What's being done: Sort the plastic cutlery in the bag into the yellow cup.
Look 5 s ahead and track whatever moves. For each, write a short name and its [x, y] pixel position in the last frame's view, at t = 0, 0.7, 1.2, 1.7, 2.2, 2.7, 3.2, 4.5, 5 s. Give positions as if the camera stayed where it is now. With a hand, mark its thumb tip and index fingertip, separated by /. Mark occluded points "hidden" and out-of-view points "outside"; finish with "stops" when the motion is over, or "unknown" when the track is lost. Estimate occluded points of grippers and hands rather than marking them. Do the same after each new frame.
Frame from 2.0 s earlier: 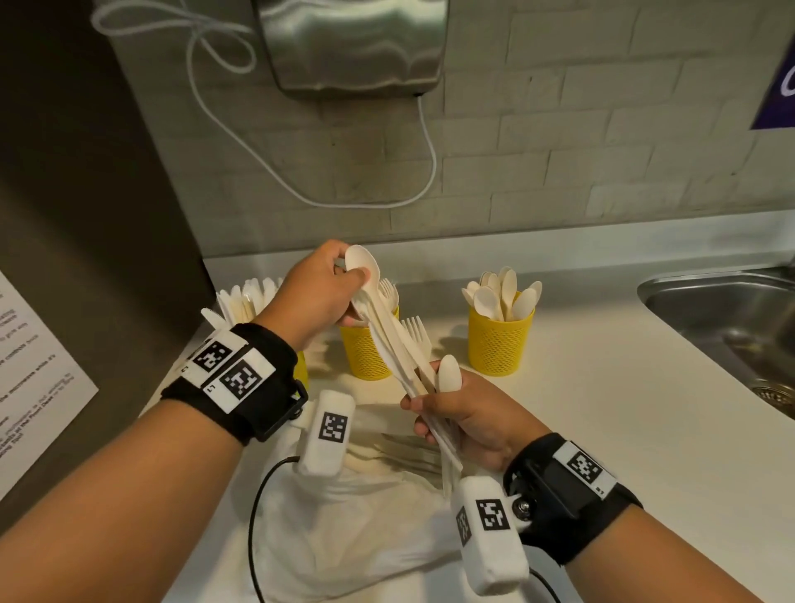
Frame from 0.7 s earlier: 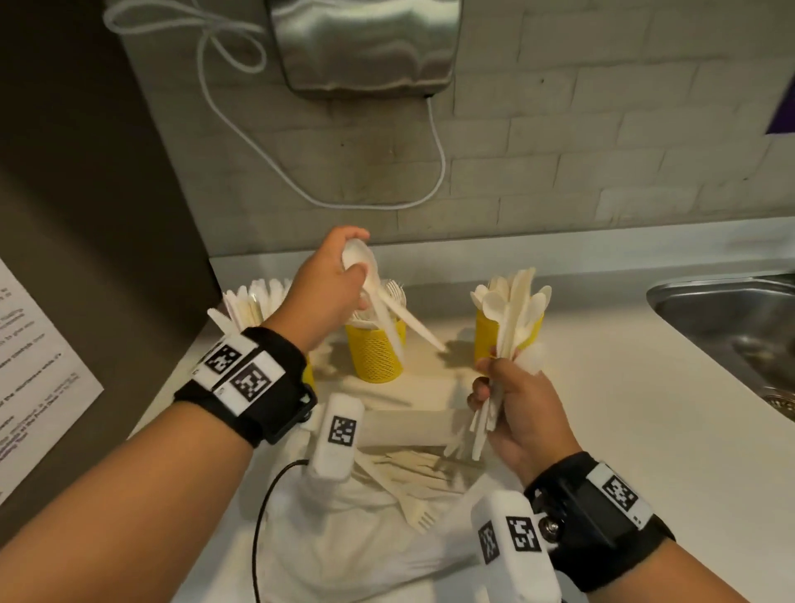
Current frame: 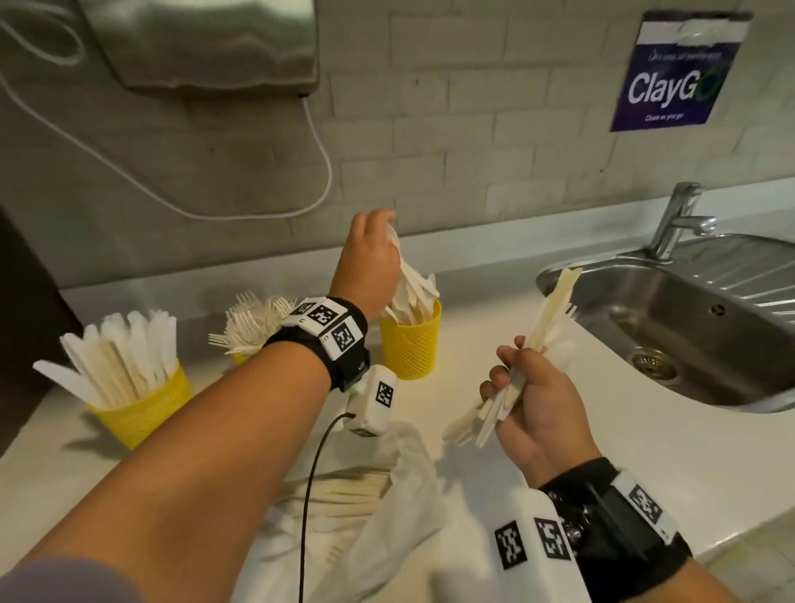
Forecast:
white plastic bag: [354, 522] [354, 522] [354, 522] [354, 522] [354, 522] [354, 522] [354, 522] [354, 522] [285, 546]
bunch of mixed plastic cutlery: [528, 358] [445, 365] [339, 410] [361, 424] [348, 415] [346, 427] [364, 415] hidden hidden
white plastic knife: hidden hidden [313, 359] [112, 298] [143, 347] hidden hidden hidden hidden
white plastic fork: hidden hidden [331, 357] [354, 386] [339, 370] [287, 349] [287, 315] hidden hidden
left hand: [384, 243]/[389, 216] [414, 272]/[411, 245] [322, 351]/[322, 323] [102, 250]/[90, 214] [138, 329]/[124, 293] [272, 315]/[276, 287] [263, 269]/[259, 256] unknown
right hand: [500, 354]/[515, 342] [419, 376]/[422, 360] [301, 398]/[298, 385] [334, 398]/[337, 387] [308, 403]/[314, 384] [306, 402]/[304, 387] [338, 386]/[341, 376] unknown

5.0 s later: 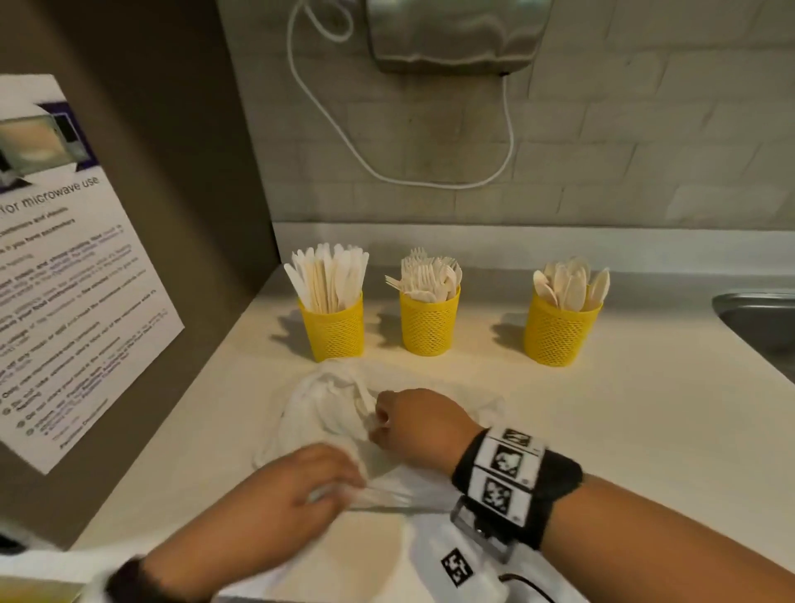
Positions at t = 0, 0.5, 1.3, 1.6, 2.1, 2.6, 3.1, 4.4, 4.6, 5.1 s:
white plastic bag: [383, 450] [380, 457] [391, 445] [397, 448] [394, 450] [400, 436] [395, 447] [415, 448] stops
bunch of plastic spoons and other cutlery: [429, 425] [429, 425] [398, 418] [397, 427] [399, 422] [463, 350] [463, 366] [453, 367] [452, 369] [475, 389]

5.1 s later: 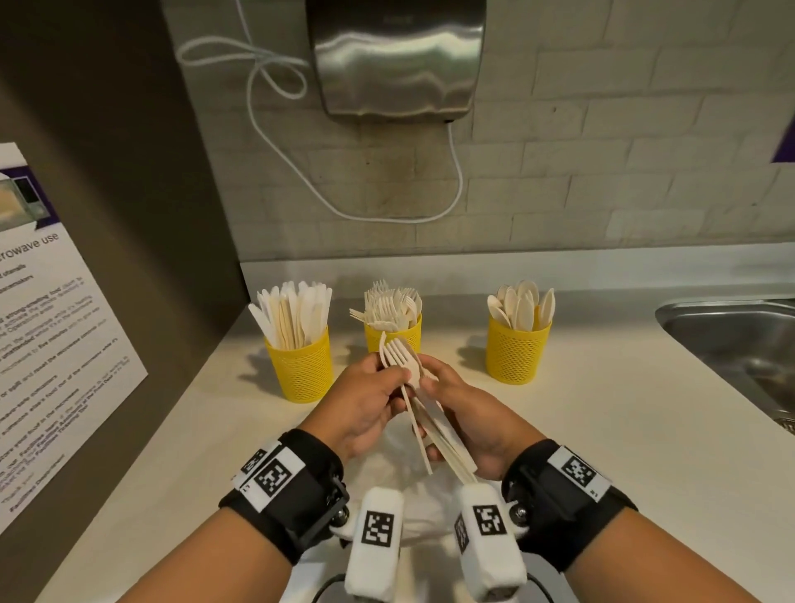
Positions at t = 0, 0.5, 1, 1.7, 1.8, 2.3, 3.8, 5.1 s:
bunch of plastic spoons and other cutlery: [432, 413] [478, 371] [497, 369] [478, 365] [478, 362] [477, 360] [432, 376] [391, 376]
few white plastic forks: [410, 392] [380, 262] [401, 268] [392, 246] [397, 248] [413, 289] hidden hidden
cream plastic knife: hidden [489, 412] [510, 411] [492, 413] [491, 411] [484, 408] [289, 313] [285, 277]
left hand: [408, 372]/[415, 358] [375, 249]/[373, 240] [398, 248]/[386, 245] [407, 220]/[389, 182] [408, 221]/[395, 194] [418, 277]/[416, 240] [291, 304]/[283, 278] [253, 244]/[255, 222]
right hand: [412, 386]/[404, 356] [465, 373]/[468, 342] [487, 374]/[490, 338] [468, 375]/[472, 340] [467, 373]/[471, 337] [467, 371]/[473, 334] [425, 387]/[423, 342] [385, 396]/[381, 401]

